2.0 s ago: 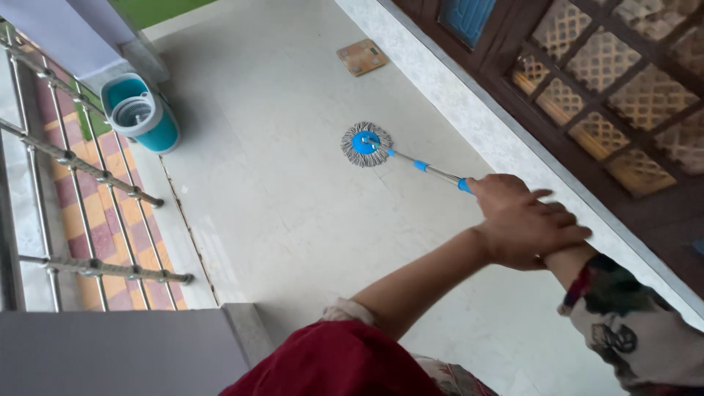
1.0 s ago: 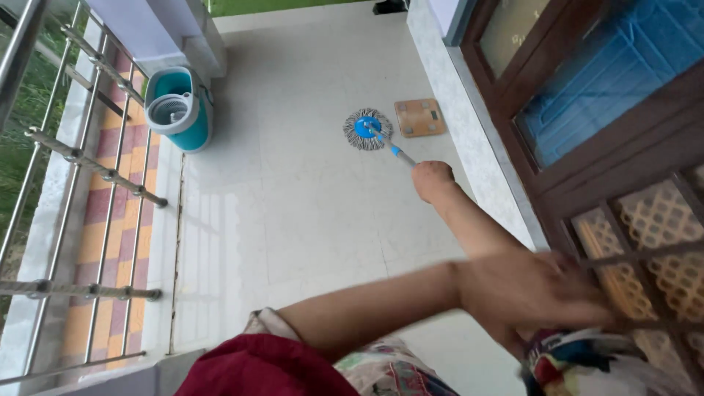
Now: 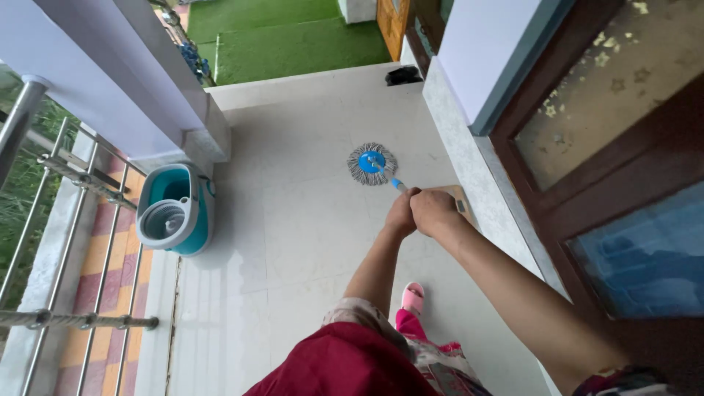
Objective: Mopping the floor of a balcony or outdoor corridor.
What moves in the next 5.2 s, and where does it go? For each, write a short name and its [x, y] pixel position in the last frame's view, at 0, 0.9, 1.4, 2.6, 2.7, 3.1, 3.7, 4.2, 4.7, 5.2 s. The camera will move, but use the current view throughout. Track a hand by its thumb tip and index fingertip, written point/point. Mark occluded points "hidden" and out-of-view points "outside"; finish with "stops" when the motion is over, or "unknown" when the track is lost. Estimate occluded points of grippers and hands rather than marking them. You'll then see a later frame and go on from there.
spin mop with blue head and steel handle: [374, 163] [360, 111] [345, 93] [300, 52] [304, 51] [308, 46] [298, 39] [303, 44] [303, 50] [300, 41]
left hand: [429, 208]/[423, 191] [413, 144]/[408, 137] [396, 118]/[394, 113] [393, 44]/[388, 38] [401, 45]/[396, 39] [422, 30]/[420, 28] [380, 72]/[376, 71] [370, 75]/[367, 72] [369, 74]/[365, 72] [361, 84]/[358, 82]
right hand: [427, 214]/[424, 208] [415, 146]/[413, 145] [401, 118]/[400, 119] [380, 25]/[384, 28] [389, 26]/[395, 31] [420, 29]/[417, 22] [366, 67]/[366, 54] [346, 37]/[347, 49] [346, 37]/[350, 51] [340, 49]/[343, 62]

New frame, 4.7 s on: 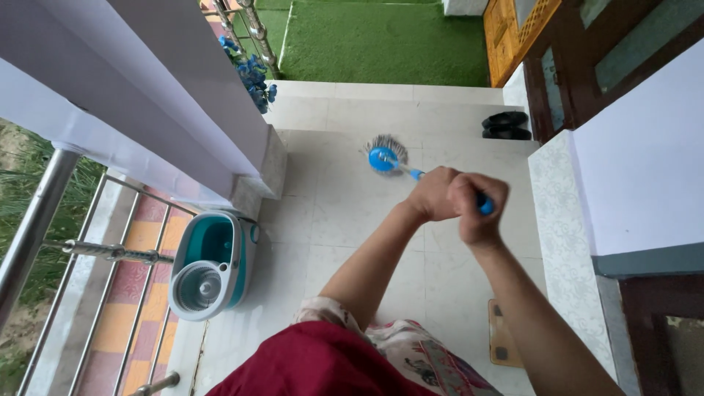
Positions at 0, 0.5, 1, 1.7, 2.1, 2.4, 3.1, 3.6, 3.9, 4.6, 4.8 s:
spin mop with blue head and steel handle: [385, 160] [383, 141] [371, 148] [366, 145] [361, 147] [362, 136] [361, 125] [366, 131] [352, 133] [341, 141] [339, 139]
left hand: [471, 204]/[465, 194] [454, 208]/[450, 199] [453, 187]/[454, 172] [449, 193]/[444, 185] [448, 174]/[447, 153] [406, 160]/[411, 165] [410, 181]/[407, 192] [414, 186]/[416, 188] [425, 189]/[428, 193] [458, 229]/[466, 224] [452, 229]/[461, 225]
right hand: [460, 184]/[459, 200] [444, 193]/[442, 207] [447, 165]/[448, 184] [435, 176]/[434, 192] [432, 147]/[437, 151] [402, 172]/[404, 150] [437, 232]/[439, 208] [506, 236]/[492, 209] [496, 243]/[476, 216] [492, 246]/[469, 217] [485, 235]/[463, 210]

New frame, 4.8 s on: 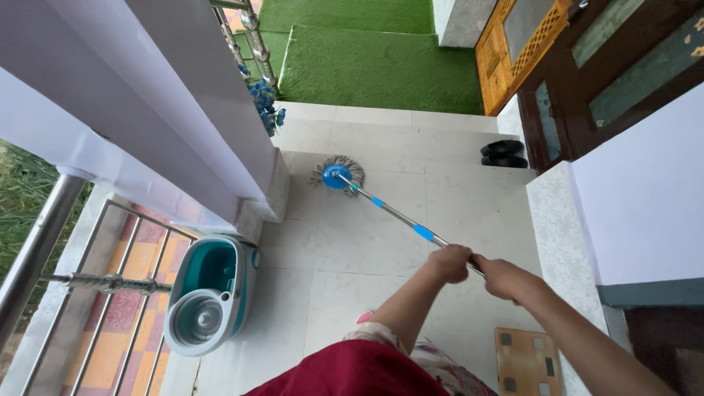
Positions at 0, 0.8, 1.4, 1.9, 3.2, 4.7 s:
spin mop with blue head and steel handle: [339, 176] [330, 170] [324, 176] [306, 166] [291, 156] [412, 243]
left hand: [458, 269]/[467, 264] [444, 258]/[444, 257] [469, 310]/[470, 308] [475, 301]/[471, 301] [395, 219]/[391, 214] [510, 279]/[503, 281]
right hand: [497, 281]/[471, 252] [467, 278]/[454, 249] [489, 338]/[483, 302] [493, 330]/[491, 294] [411, 244]/[395, 228] [596, 325]/[599, 353]

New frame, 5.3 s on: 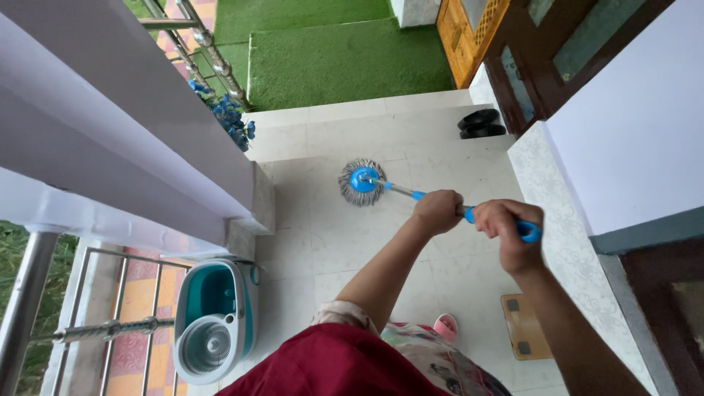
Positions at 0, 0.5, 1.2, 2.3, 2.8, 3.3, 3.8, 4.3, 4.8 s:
spin mop with blue head and steel handle: [365, 179] [367, 178] [393, 182] [431, 173] [452, 152] [480, 128] [478, 116] [472, 115] [489, 113]
left hand: [459, 212]/[453, 213] [461, 205]/[458, 209] [478, 211]/[476, 215] [502, 194]/[500, 194] [526, 194]/[523, 197] [551, 184]/[547, 187] [534, 171]/[529, 174] [519, 170]/[517, 174] [551, 176]/[543, 175]
right hand: [494, 211]/[497, 233] [491, 203]/[495, 227] [518, 214]/[517, 236] [540, 183]/[544, 205] [576, 178]/[569, 200] [603, 163]/[592, 182] [565, 146]/[560, 164] [542, 145]/[540, 162] [584, 140]/[580, 159]

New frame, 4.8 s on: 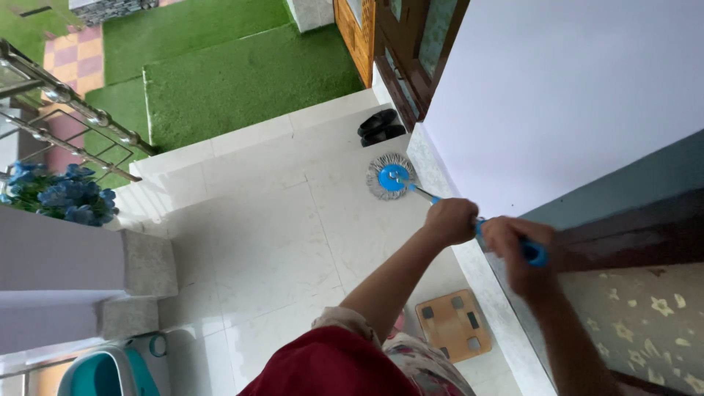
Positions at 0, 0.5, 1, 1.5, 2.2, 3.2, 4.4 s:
spin mop with blue head and steel handle: [394, 177] [403, 179] [411, 207] [436, 267] [433, 305] [349, 246] outside
left hand: [478, 224]/[470, 223] [470, 241]/[473, 239] [488, 272]/[488, 269] [549, 318]/[542, 315] [546, 343]/[537, 337] [427, 312]/[430, 305] outside
right hand: [493, 229]/[494, 248] [488, 262]/[487, 275] [525, 308]/[519, 321] [633, 369]/outside outside [448, 394]/outside outside

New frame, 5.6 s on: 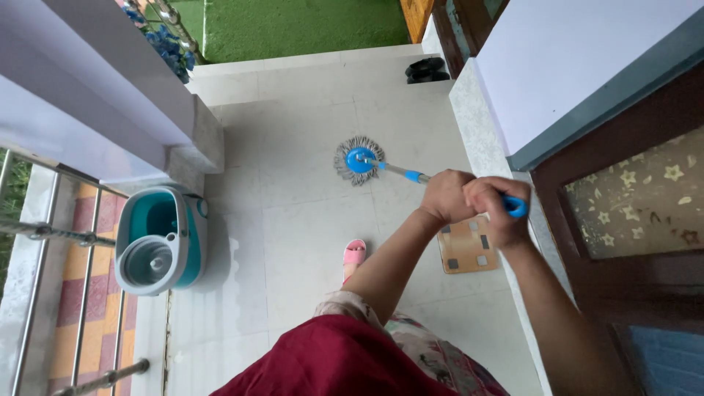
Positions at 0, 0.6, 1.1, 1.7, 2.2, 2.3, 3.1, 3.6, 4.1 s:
spin mop with blue head and steel handle: [362, 160] [348, 160] [289, 121] [185, 108] [109, 80] [108, 84] outside outside outside
left hand: [486, 204]/[478, 195] [477, 204]/[470, 196] [405, 175]/[398, 167] [285, 107]/[283, 105] [221, 69]/[219, 72] [227, 69]/[225, 71] [72, 145]/[78, 155] [42, 183]/[50, 195] [67, 183]/[62, 192]
right hand: [481, 188]/[474, 201] [475, 193]/[472, 212] [381, 160]/[381, 175] [219, 98]/[234, 110] [149, 56]/[166, 64] [165, 52]/[180, 62] outside/[34, 149] outside [8, 192]/[32, 191]

